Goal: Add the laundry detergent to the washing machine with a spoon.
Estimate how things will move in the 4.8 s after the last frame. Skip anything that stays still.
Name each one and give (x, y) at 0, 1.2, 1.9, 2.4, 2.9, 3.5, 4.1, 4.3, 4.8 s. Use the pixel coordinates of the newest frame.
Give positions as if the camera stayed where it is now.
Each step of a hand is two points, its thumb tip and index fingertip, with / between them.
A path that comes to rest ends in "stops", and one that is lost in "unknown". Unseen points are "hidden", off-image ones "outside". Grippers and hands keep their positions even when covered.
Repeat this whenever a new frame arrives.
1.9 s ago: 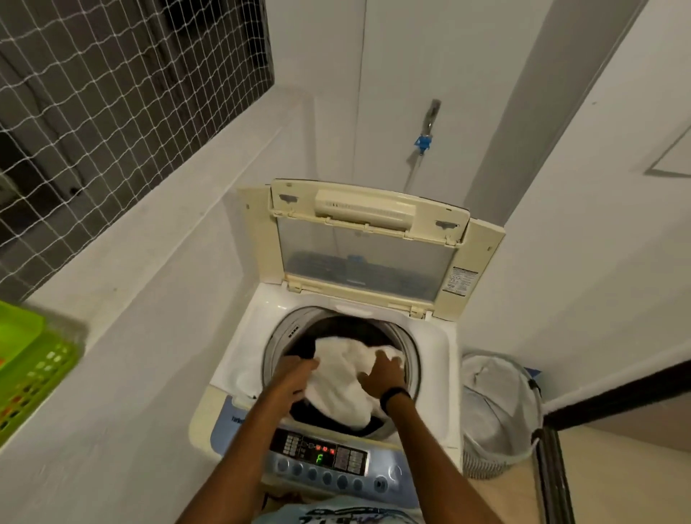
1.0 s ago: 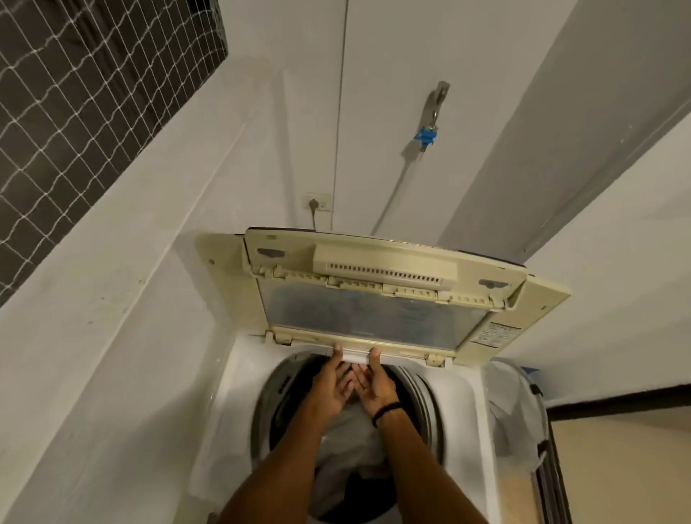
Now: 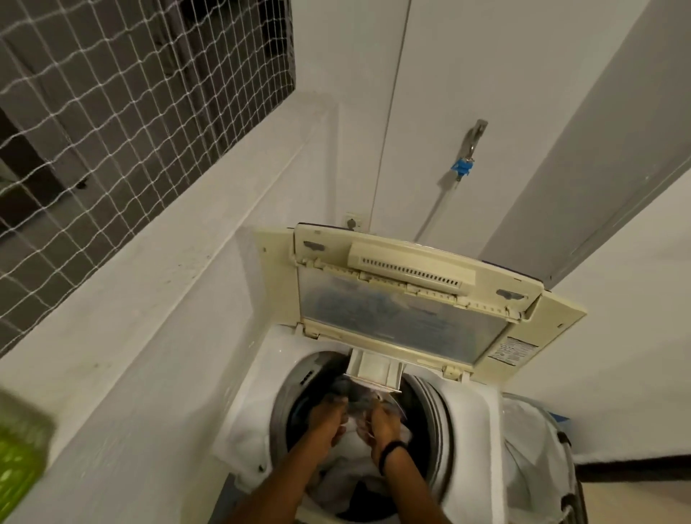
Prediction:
detergent powder bag: hidden outside (31, 436) (23, 433) (20, 434) (18, 434) (10, 440) (1, 444) outside
left hand: (345, 397)/(348, 416) outside outside outside outside outside outside outside outside
right hand: (373, 395)/(363, 408) outside outside outside outside outside outside outside (26, 386)/(2, 395)

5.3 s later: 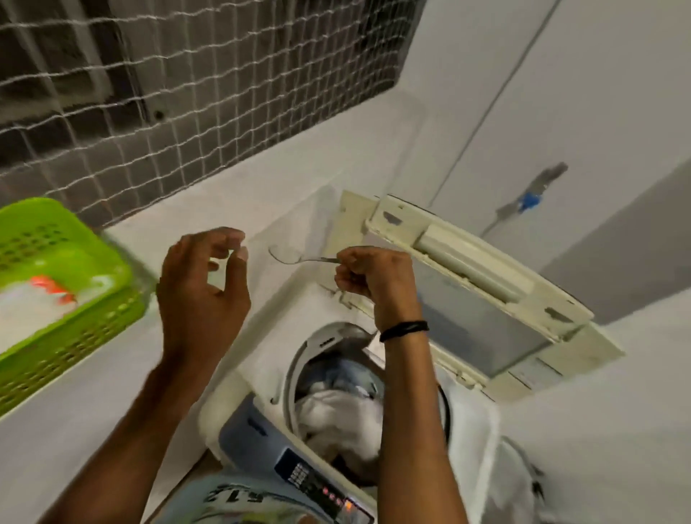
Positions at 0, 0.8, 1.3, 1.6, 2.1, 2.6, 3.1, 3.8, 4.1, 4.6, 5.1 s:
white detergent drawer: (375, 349) (395, 351) (396, 352) (395, 354) (396, 354) (378, 354) stops
metal spoon: (304, 258) (403, 355) (404, 357) (398, 360) (394, 348) (389, 334) (210, 271) (13, 292) (49, 285) (15, 310) outside
detergent powder bag: (27, 308) (27, 308) (27, 308) (27, 308) (27, 308) (27, 308) (27, 308) (51, 303) (46, 306) (23, 302) (4, 305)
left hand: (237, 249)/(237, 239) (362, 369)/(369, 337) (365, 374)/(369, 340) (367, 374)/(370, 338) (369, 371)/(371, 341) (338, 331)/(339, 306) (29, 282)/(29, 254) outside outside outside outside
right hand: (353, 267)/(339, 260) (419, 374)/(412, 363) (408, 389)/(409, 364) (400, 395)/(403, 368) unknown

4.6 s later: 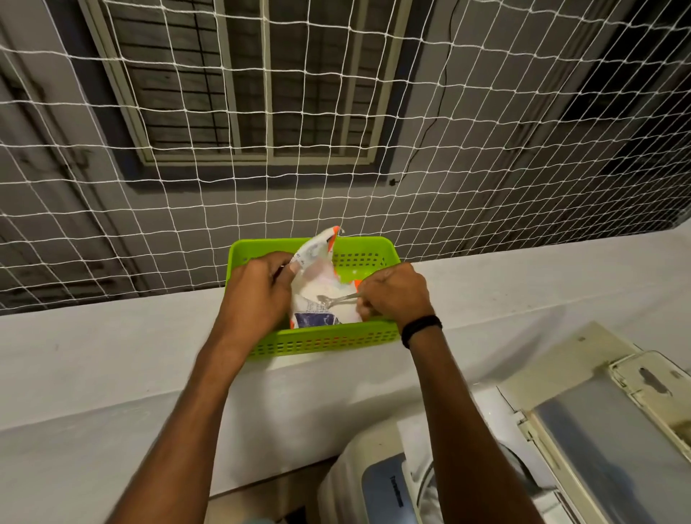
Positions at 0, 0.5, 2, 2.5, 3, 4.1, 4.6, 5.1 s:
white detergent drawer: (553, 508) (553, 508) (553, 508) (553, 508) hidden outside outside (571, 514)
metal spoon: (341, 299) (337, 292) (387, 282) (419, 285) (519, 321) outside outside (585, 459)
detergent powder bag: (320, 290) (322, 290) (334, 290) (371, 297) stops
left hand: (295, 261)/(298, 273) (300, 261)/(309, 265) (311, 259)/(300, 240) (358, 244)/(360, 233) (467, 262)/(470, 252) (532, 516)/(548, 500) (526, 513)/(546, 497) (555, 426)/(560, 402)
right hand: (368, 287)/(363, 297) (361, 293)/(355, 294) (433, 297)/(420, 292) (463, 301)/(452, 296) (568, 355)/(558, 341) outside outside (603, 510)/(604, 498)

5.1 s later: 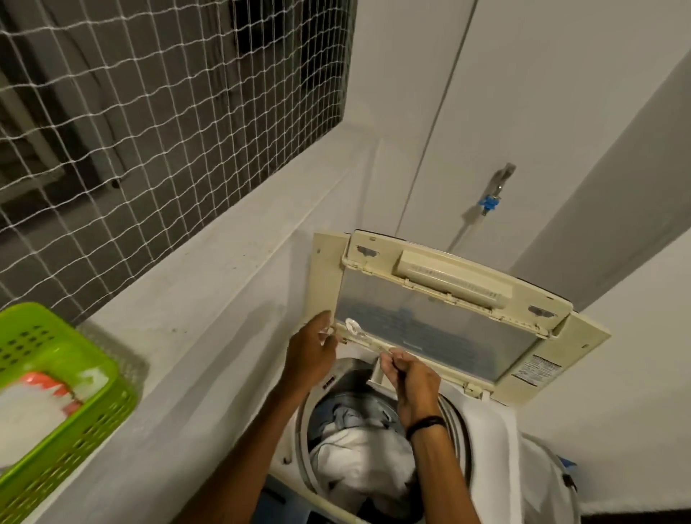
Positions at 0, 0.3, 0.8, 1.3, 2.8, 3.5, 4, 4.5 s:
metal spoon: (367, 337) (320, 309) (75, 348) outside outside (40, 384) (227, 327) (400, 363)
detergent powder bag: (27, 416) (27, 416) (27, 416) outside (39, 438) (38, 431) outside outside
left hand: (336, 334)/(331, 312) (265, 310)/(261, 282) outside outside outside outside (108, 332)/(120, 316) (338, 351)/(345, 345)
right hand: (391, 360)/(388, 352) (353, 331)/(348, 323) (161, 322)/(143, 323) (5, 369)/(10, 370) (43, 355)/(20, 376) (133, 337)/(107, 345) (290, 321)/(274, 316) (428, 381)/(424, 372)

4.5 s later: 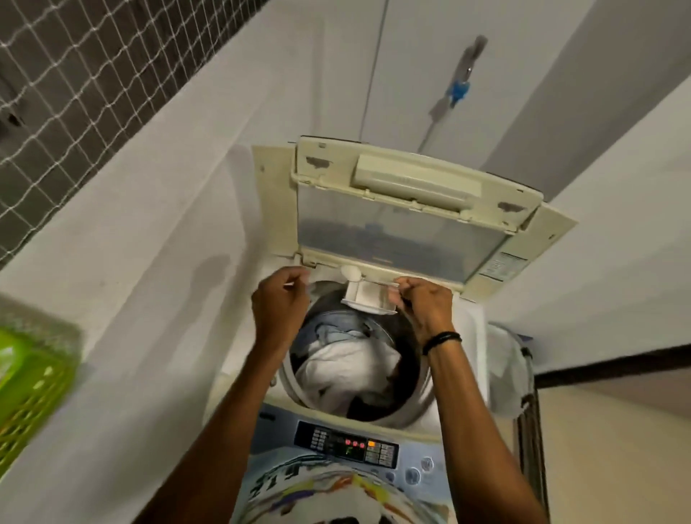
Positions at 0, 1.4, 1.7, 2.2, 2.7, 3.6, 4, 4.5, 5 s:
metal spoon: (369, 279) (379, 297) (382, 293) (342, 273) (163, 260) outside outside outside outside
left hand: (301, 277)/(308, 270) (349, 330)/(345, 291) (349, 331)/(347, 293) (298, 281)/(288, 255) (19, 314)/outside outside outside outside outside
right hand: (399, 293)/(394, 285) (391, 328)/(389, 304) (396, 321)/(395, 301) (369, 290)/(365, 286) (227, 277)/(215, 270) outside outside outside outside

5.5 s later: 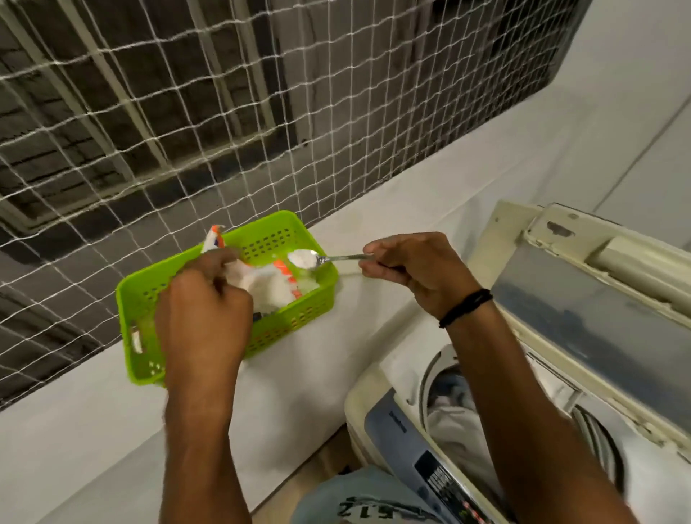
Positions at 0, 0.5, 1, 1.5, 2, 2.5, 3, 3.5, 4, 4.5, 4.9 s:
white detergent drawer: (554, 387) (554, 387) (554, 387) (550, 382) (551, 381) (552, 380) (551, 381) (553, 382) (556, 383) (541, 378) (541, 378)
metal spoon: (329, 258) (479, 292) (584, 389) (563, 391) (564, 391) (555, 392) (559, 390) (562, 399) (570, 401) (533, 334) (432, 252)
detergent powder bag: (257, 283) (284, 283) stops
left hand: (223, 285)/(237, 245) (399, 273)/(426, 241) (512, 366)/(523, 347) (510, 399)/(517, 375) (514, 398)/(522, 375) (517, 397)/(527, 377) (516, 396)/(524, 375) (516, 400)/(523, 381) (515, 396)/(525, 378) (506, 328)/(507, 299) (355, 245)/(355, 218)
right hand: (383, 264)/(373, 259) (522, 312)/(520, 301) (606, 420)/(609, 413) (576, 425)/(572, 400) (573, 428)/(575, 400) (562, 427)/(564, 402) (555, 431)/(567, 404) (559, 442)/(569, 417) (577, 436)/(583, 414) (556, 366)/(559, 359) (470, 284)/(464, 274)

